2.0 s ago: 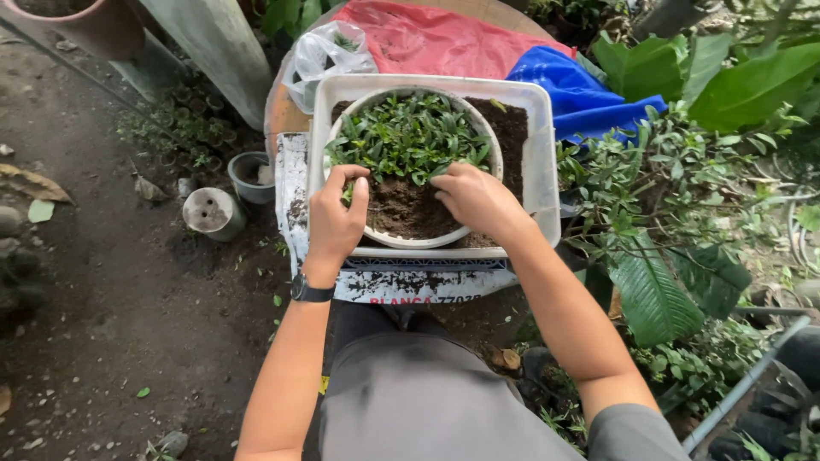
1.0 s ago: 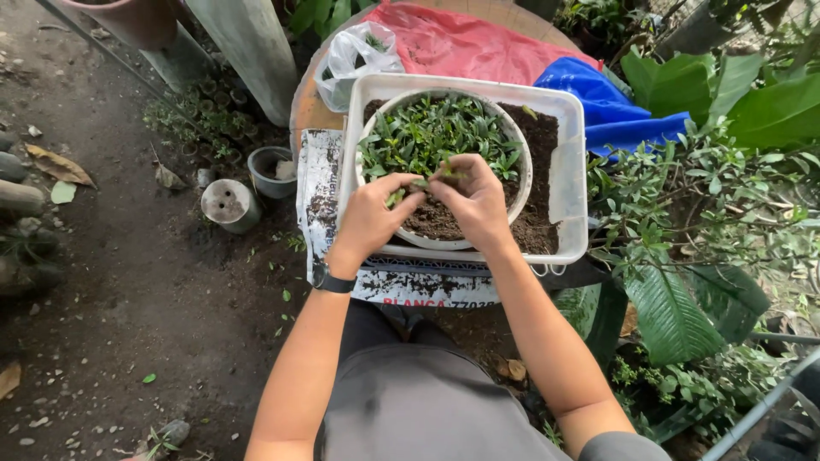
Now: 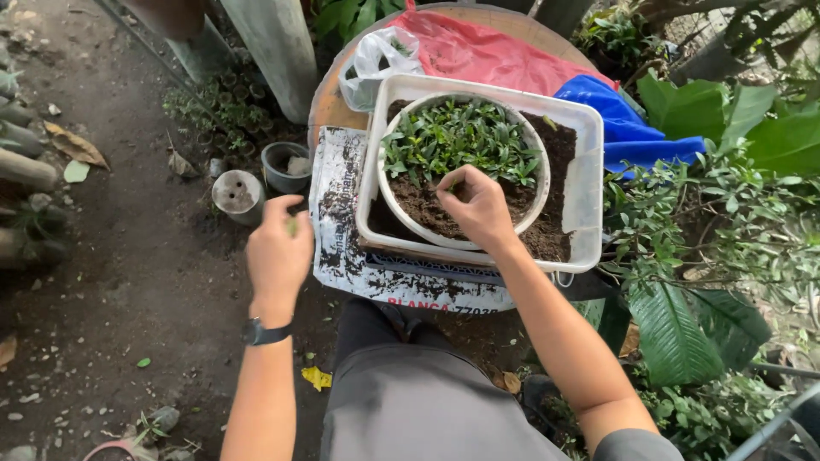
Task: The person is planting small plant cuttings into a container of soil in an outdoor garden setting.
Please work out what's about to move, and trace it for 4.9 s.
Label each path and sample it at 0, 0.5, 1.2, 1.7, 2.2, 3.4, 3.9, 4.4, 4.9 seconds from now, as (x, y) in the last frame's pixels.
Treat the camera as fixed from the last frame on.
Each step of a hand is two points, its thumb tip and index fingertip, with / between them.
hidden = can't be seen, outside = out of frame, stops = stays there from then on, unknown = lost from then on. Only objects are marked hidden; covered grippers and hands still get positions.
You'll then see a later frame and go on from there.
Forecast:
small bunch of green cuttings: (292, 225) hidden hidden hidden hidden (391, 201) stops
small leafy plant cutting: (451, 190) (435, 164) (404, 173) (404, 164) (396, 165) hidden hidden hidden hidden
left hand: (307, 214)/(301, 202) (415, 208)/(413, 204) (404, 199)/(403, 192) (405, 199)/(405, 191) (402, 200)/(403, 192) (401, 191)/(407, 187) stops
right hand: (443, 194)/(444, 188) (422, 170)/(424, 157) (412, 177)/(409, 168) (414, 173)/(404, 159) (412, 177)/(407, 164) (432, 205)/(418, 196) (423, 211)/(402, 195) (506, 220)/(496, 213) (469, 211)/(461, 190)

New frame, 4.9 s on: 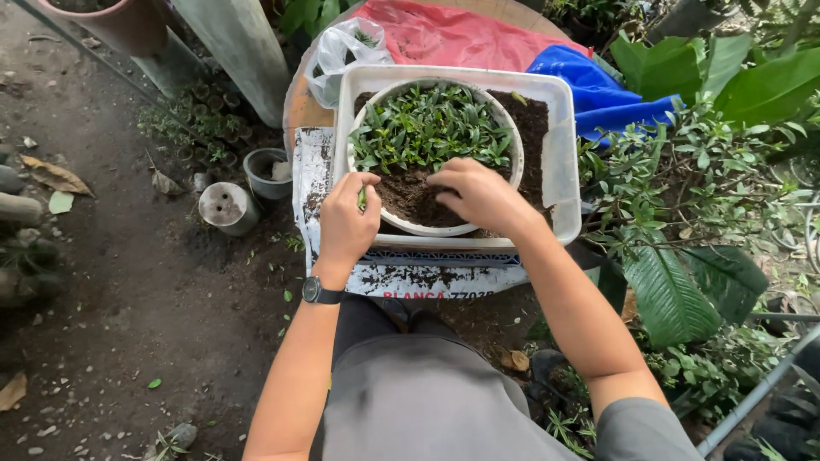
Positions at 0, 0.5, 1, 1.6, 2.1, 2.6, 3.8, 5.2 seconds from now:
small bunch of green cuttings: (363, 199) (386, 173) hidden hidden hidden hidden hidden hidden
small leafy plant cutting: hidden hidden (416, 167) (433, 169) (455, 190) (498, 176) (473, 164) hidden
left hand: (371, 186)/(375, 180) (405, 169)/(415, 162) (401, 153)/(418, 158) (424, 174)/(421, 175) (446, 197)/(445, 193) (452, 202)/(449, 197) (446, 203)/(445, 200) (443, 196)/(440, 191)
right hand: (440, 201)/(429, 180) (433, 182)/(426, 168) (431, 184)/(433, 174) (436, 190)/(438, 184) (494, 228)/(494, 198) (495, 184)/(494, 175) (472, 175)/(474, 157) (466, 196)/(454, 189)

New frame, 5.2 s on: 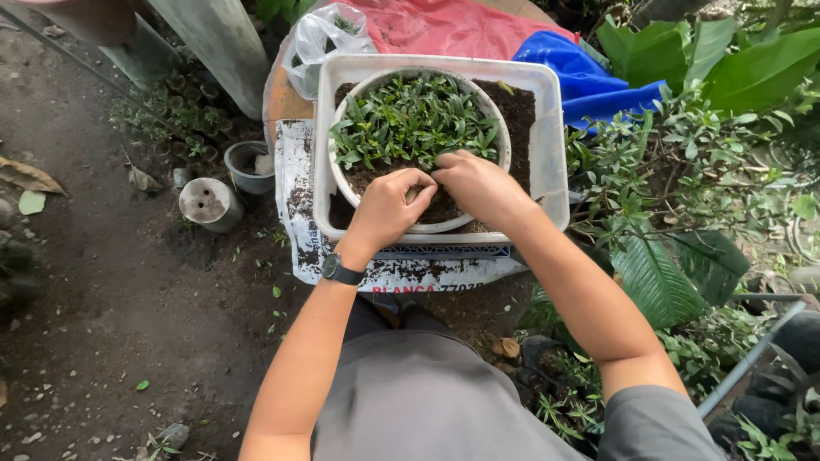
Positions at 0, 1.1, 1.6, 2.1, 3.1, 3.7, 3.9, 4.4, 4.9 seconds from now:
small leafy plant cutting: hidden hidden hidden hidden (401, 166) (427, 162) stops
left hand: (432, 191)/(429, 186) (375, 151)/(387, 149) (365, 152)/(377, 150) (377, 157)/(392, 155) (390, 161)/(395, 155) (407, 164)/(403, 169) (408, 163)/(402, 170) (418, 175)/(412, 171) (409, 169)/(407, 169)
right hand: (457, 190)/(444, 183) (419, 217)/(402, 206) (403, 208)/(388, 190) (416, 172)/(409, 160) (429, 172)/(423, 165) (419, 171)/(415, 156) (429, 163)/(427, 155) stops

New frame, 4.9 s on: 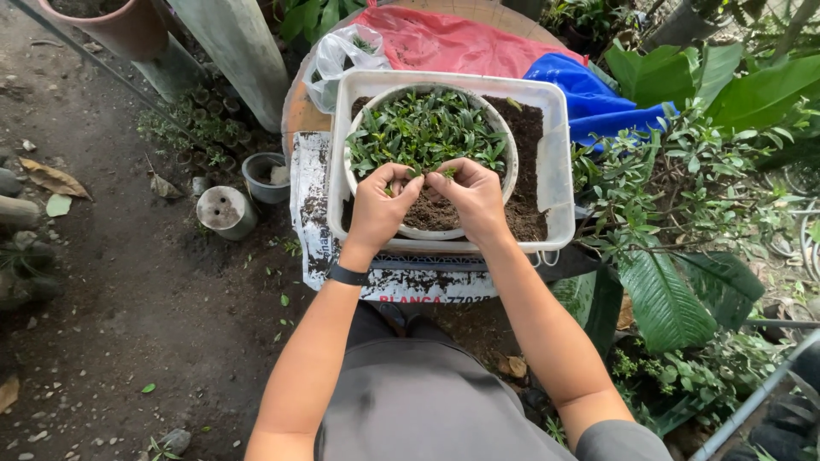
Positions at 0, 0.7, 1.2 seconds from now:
small bunch of green cuttings: (389, 190) (234, 262) hidden
small leafy plant cutting: (442, 174) (421, 181) (384, 170)
left hand: (420, 182)/(417, 182) (247, 268)/(242, 266) (252, 348)/(252, 348)
right hand: (434, 177)/(434, 173) (418, 184)/(416, 175) (377, 181)/(380, 167)

